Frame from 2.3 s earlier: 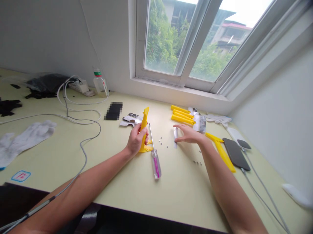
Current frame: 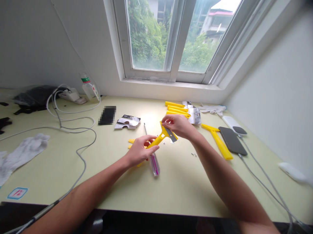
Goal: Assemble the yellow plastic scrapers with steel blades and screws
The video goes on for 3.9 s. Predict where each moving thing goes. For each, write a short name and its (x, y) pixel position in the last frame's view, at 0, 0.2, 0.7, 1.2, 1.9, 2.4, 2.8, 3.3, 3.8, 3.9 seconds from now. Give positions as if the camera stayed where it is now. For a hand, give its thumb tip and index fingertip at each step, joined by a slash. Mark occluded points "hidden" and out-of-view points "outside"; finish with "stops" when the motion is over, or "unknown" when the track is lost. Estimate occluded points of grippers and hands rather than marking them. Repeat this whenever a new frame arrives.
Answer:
yellow scraper handle: (154, 144) (153, 143) (152, 142) (151, 145) (151, 146) (141, 137) stops
steel blade: (171, 134) (168, 130) (166, 126) (165, 126) (165, 128) (150, 119) (145, 117) stops
yellow clamp plate: (145, 148) (145, 148) (145, 148) (145, 148) (145, 148) (145, 148) (142, 155) (138, 164) (133, 177) (133, 177)
left hand: (160, 146)/(159, 139) (159, 145)/(158, 138) (159, 145)/(158, 138) (161, 149)/(160, 142) (161, 147)/(159, 144) (152, 134)/(147, 131) (147, 131)/(144, 129) stops
right hand: (164, 124)/(162, 125) (165, 127)/(160, 125) (164, 125)/(162, 118) (163, 125)/(160, 118) (166, 126)/(161, 118) (155, 139)/(161, 144) (141, 156)/(140, 152) (143, 162)/(141, 159) (138, 173)/(140, 173) (137, 176)/(139, 175)

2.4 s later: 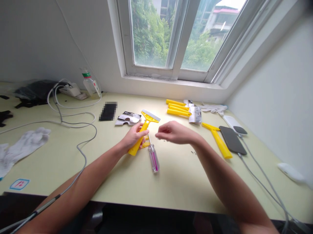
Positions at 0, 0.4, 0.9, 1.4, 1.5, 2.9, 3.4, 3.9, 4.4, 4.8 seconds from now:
yellow scraper handle: (142, 133) (139, 130) (139, 131) (140, 132) (140, 132) (142, 134) (144, 136) (147, 138) (149, 140) (148, 141)
steel blade: (152, 115) (148, 113) (147, 114) (148, 115) (149, 115) (152, 117) (154, 118) (157, 120) hidden hidden
yellow clamp plate: (146, 145) (142, 152) (137, 161) (132, 173) (132, 173) (158, 155) (176, 119) (164, 121) (160, 123) (159, 124)
left hand: (153, 130)/(148, 128) (148, 128)/(145, 126) (148, 128)/(144, 127) (149, 129)/(145, 127) (149, 129)/(145, 127) (152, 132)/(149, 129) (153, 133)/(150, 131) (156, 138)/(154, 134) (158, 141)/(156, 136) (158, 141)/(156, 136)
right hand: (156, 136)/(161, 140) (142, 152)/(140, 148) (144, 158)/(141, 155) (138, 169)/(140, 169) (138, 171)/(139, 171) (165, 151)/(154, 150) (179, 119)/(178, 120) (167, 121)/(164, 117) (163, 124)/(160, 123) (163, 124)/(163, 125)

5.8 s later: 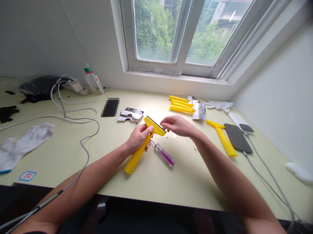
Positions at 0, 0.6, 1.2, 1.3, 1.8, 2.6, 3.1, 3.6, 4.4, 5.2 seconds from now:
steel blade: (156, 124) (156, 124) (157, 125) (157, 125) (161, 131) hidden hidden (165, 131) (160, 121) (162, 125)
yellow clamp plate: (155, 127) (154, 127) (155, 127) (155, 127) (159, 132) (161, 136) (160, 134) (162, 132) (157, 125) (161, 129)
left hand: (155, 126)/(153, 130) (155, 126)/(152, 131) (156, 127)/(152, 132) (156, 127)/(152, 132) (161, 133)/(158, 139) (161, 135)/(159, 141) (159, 136)/(157, 129) (155, 140)/(158, 127) (158, 131)/(156, 121) (161, 134)/(163, 137)
right hand: (163, 127)/(161, 128) (170, 139)/(169, 139) (168, 139)/(167, 139) (167, 139)/(167, 139) (161, 125)/(158, 125) (156, 131)/(154, 123) (160, 132)/(160, 132) (164, 126)/(162, 128) (205, 140)/(201, 140) (173, 138)/(171, 136)

